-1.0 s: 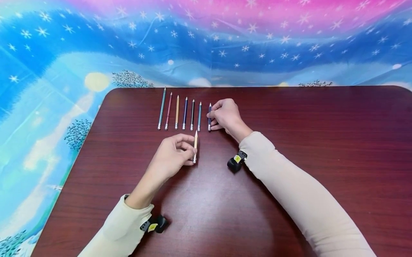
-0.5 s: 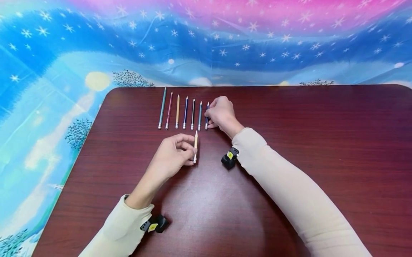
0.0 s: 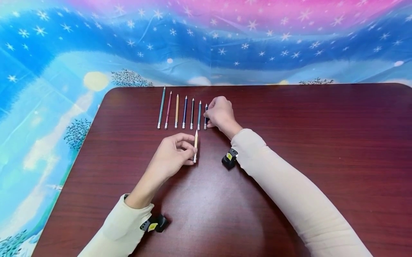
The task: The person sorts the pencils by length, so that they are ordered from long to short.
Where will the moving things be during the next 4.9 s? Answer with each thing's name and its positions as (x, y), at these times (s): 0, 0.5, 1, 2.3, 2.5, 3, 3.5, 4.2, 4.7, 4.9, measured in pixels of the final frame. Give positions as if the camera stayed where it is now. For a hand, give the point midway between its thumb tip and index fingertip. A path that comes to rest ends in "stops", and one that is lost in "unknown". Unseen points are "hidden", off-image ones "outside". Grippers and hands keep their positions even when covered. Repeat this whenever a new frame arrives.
short yellow pencil: (196, 146) (196, 146) (196, 146) (196, 147) (195, 147) (195, 146) (197, 136) (211, 122) (219, 118) (229, 123)
left hand: (195, 146) (196, 146) (196, 147) (195, 147) (195, 147) (195, 147) (197, 135) (212, 121) (220, 116) (221, 118)
right hand: (208, 113) (208, 113) (208, 113) (208, 113) (208, 113) (208, 113) (209, 113) (226, 116) (242, 118) (247, 120)

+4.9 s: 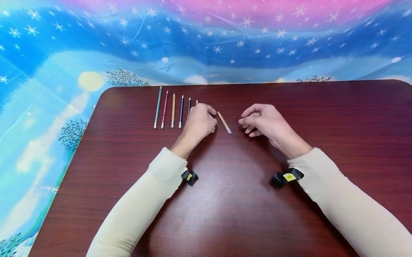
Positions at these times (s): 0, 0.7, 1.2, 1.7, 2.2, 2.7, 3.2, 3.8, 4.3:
short yellow pencil: (224, 122) (251, 105) (251, 105) (258, 104) (242, 118) (235, 116) (217, 118) (214, 119) (211, 118)
left hand: (218, 117) (224, 120) (247, 105) (256, 104) (248, 114) (236, 116) (219, 116) (216, 118) (212, 116)
right hand: (243, 119) (255, 118) (272, 122) (289, 129) (289, 130) (287, 130) stops

